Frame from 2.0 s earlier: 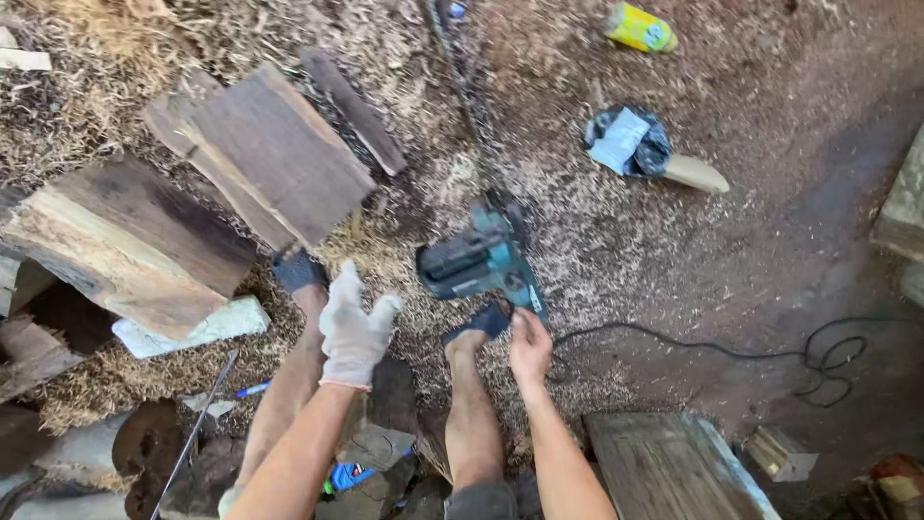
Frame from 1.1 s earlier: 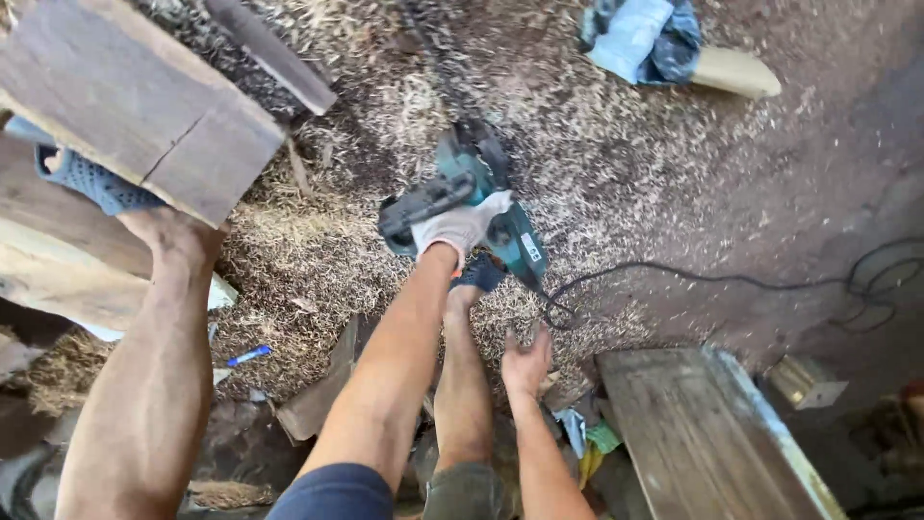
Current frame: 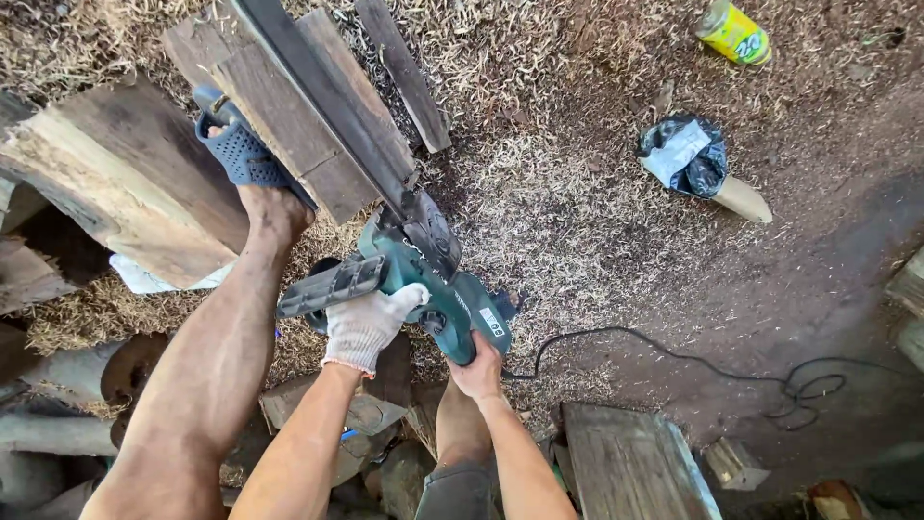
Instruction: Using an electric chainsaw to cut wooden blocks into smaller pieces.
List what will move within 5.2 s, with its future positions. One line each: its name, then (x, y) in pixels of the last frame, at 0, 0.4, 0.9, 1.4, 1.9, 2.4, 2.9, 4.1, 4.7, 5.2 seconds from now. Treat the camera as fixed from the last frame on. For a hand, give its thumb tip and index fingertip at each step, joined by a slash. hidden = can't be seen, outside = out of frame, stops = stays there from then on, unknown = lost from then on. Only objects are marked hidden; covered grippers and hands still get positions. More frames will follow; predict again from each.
left hand: (427, 296)/(389, 267) (419, 284)/(384, 275) (420, 282)/(381, 274) (418, 276)/(378, 260) (412, 275)/(369, 255) (412, 268)/(366, 248) (405, 269)/(356, 257) (402, 267)/(364, 259) (402, 263)/(364, 246) (424, 262)/(378, 246)
right hand: (447, 354)/(462, 336) (448, 353)/(465, 327) (449, 355)/(466, 327) (447, 357)/(468, 327) (440, 352)/(465, 318) (440, 349)/(461, 321) (439, 353)/(460, 326) (432, 365)/(456, 339) (428, 369)/(449, 346) (455, 345)/(476, 321)

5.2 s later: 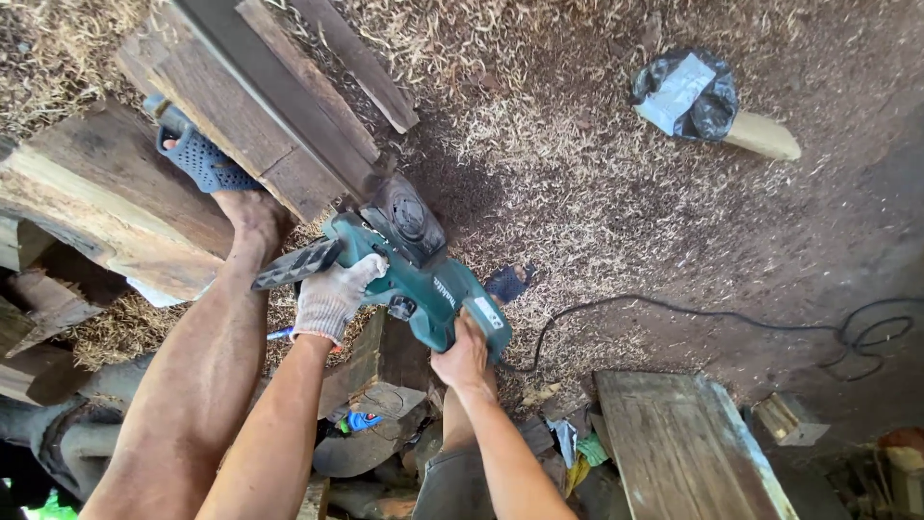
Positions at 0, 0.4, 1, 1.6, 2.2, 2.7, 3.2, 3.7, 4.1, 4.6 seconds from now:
teal electric chainsaw: (393, 243) (392, 237) (392, 248) (396, 249) (405, 236) (522, 189) (516, 208) stops
dark wooden block with pale edge: (260, 108) (260, 108) (260, 108) (260, 108) (260, 108) (260, 108) (260, 108) (325, 148) (319, 130) (353, 109)
thin dark wood offcuts: (361, 62) (361, 62) (361, 62) (361, 62) (361, 62) (361, 62) (365, 67) outside hidden hidden
left hand: (384, 263)/(342, 250) (390, 256)/(365, 256) (384, 258)/(352, 255) (385, 261)/(350, 252) (411, 248)/(379, 253) (547, 221)/(508, 196) (276, 242)/(276, 234) (313, 184)/(301, 178) (248, 173)/(266, 173) (297, 116)/(330, 114)
right hand: (438, 340)/(457, 313) (446, 323)/(462, 292) (436, 339)/(455, 310) (432, 341)/(447, 322) (454, 323)/(471, 296) (554, 290)/(571, 268) (378, 132)/(397, 85) outside (335, 150)/(365, 121) (369, 61)/(392, 82)

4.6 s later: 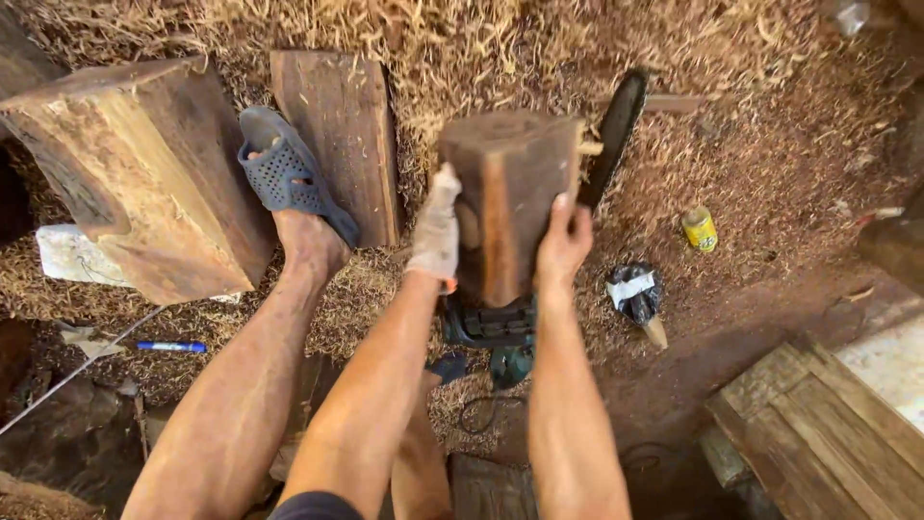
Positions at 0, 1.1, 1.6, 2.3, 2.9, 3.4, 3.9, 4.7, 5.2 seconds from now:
teal electric chainsaw: (513, 318) (513, 318) (535, 300) (411, 302) (409, 303) (410, 298) (407, 294) stops
dark wooden block with pale edge: (508, 202) (429, 172) stops
left hand: (458, 179)/(462, 179) (582, 402)/(568, 353) (595, 334)/(555, 331) (465, 363)/(419, 320) (460, 353)/(410, 318) (454, 345)/(407, 321) (456, 343)/(414, 315) (446, 343)/(410, 316) (453, 331)/(402, 301)
right hand: (566, 193)/(554, 204) (500, 414)/(505, 407) (497, 434)/(528, 436) (444, 415)/(469, 390) (443, 415)/(464, 392) (443, 411)/(462, 391) (436, 411)/(459, 384) (434, 408)/(461, 384) (436, 409)/(453, 393)

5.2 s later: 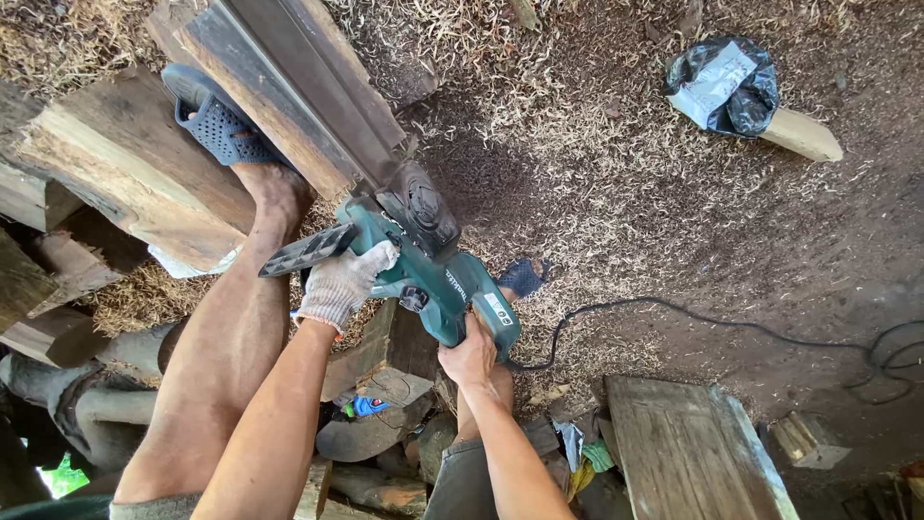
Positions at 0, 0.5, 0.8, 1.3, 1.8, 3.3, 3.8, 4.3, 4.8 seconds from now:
left hand: (394, 251)/(352, 241) (398, 252)/(355, 240) (400, 252)/(361, 237) (398, 253)/(353, 241) (401, 254)/(356, 240) (401, 256)/(374, 254) (395, 252)/(350, 238) (393, 250)/(366, 248) (399, 245)/(372, 243)
right hand: (445, 336)/(461, 316) (451, 334)/(474, 302) (453, 333)/(473, 305) (449, 338)/(468, 308) (447, 335)/(476, 296) (443, 336)/(460, 317) (447, 333)/(464, 309) (446, 338)/(461, 319) (446, 340)/(461, 323)

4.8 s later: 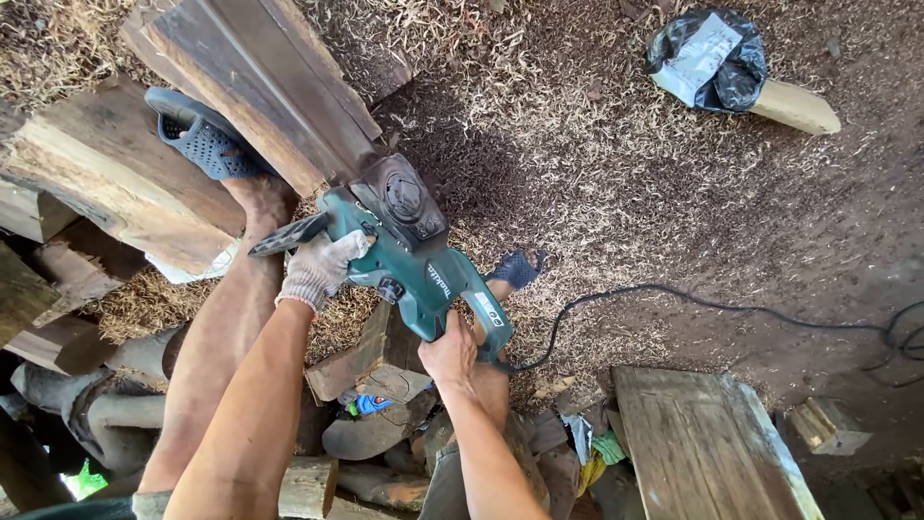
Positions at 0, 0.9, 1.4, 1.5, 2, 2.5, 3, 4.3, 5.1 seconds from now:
teal electric chainsaw: (385, 228) (388, 227) (392, 227) (393, 225) (401, 208) (398, 204) (404, 212) (439, 144) (439, 144)
dark wooden block with pale edge: (264, 90) (264, 90) (264, 90) (264, 90) (264, 90) (264, 90) (264, 90) (243, 63) (211, 72)
left hand: (372, 240)/(349, 239) (371, 233)/(345, 237) (374, 242)/(351, 218) (382, 244)/(359, 225) (391, 223)/(353, 215) (394, 220)/(347, 209) (395, 221)/(361, 233) (197, 105)/(234, 109) (200, 89)/(196, 113)
right hand: (430, 335)/(445, 317) (425, 338)/(444, 318) (429, 336)/(444, 318) (436, 330)/(449, 312) (446, 301)/(459, 282) (448, 298)/(461, 270) (439, 305)/(459, 284) (245, 139)/(267, 26) (228, 79)/(257, 19)

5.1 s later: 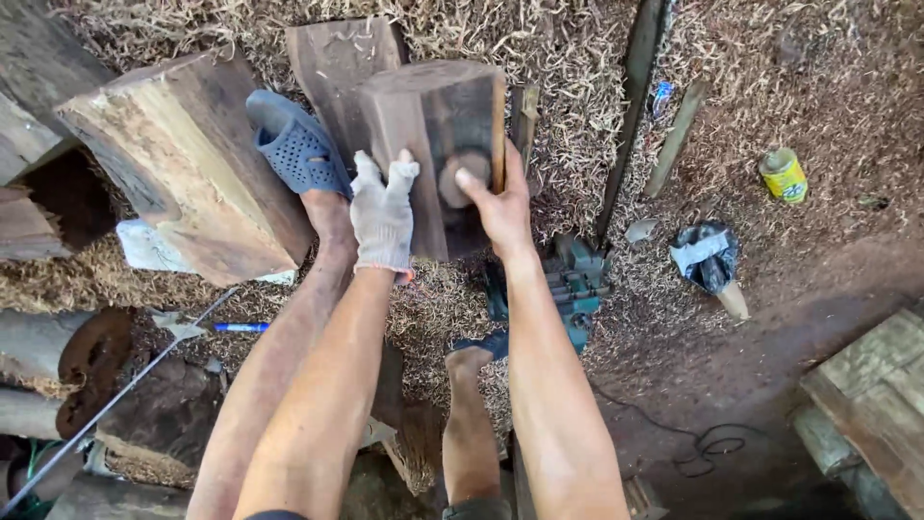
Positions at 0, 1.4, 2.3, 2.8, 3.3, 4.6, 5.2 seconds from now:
teal electric chainsaw: (573, 274) (567, 329) (529, 414) (535, 435) (516, 401) (453, 308) (459, 305)
dark wooden block with pale edge: (433, 156) (467, 188) stops
clump of wood shavings: hidden hidden (550, 333) (634, 328) hidden hidden hidden
left hand: (403, 158)/(353, 156) (608, 367)/(576, 360) (518, 462)/(501, 429) (506, 486)/(492, 457) (504, 451)/(485, 434) (467, 348)/(414, 322) (466, 340)/(413, 301)
right hand: (459, 177)/(492, 131) (539, 414)/(579, 407) (603, 386)/(594, 344) (654, 351)/(621, 322) (601, 363)/(600, 356) (454, 398)/(479, 373) (462, 399)/(477, 383)

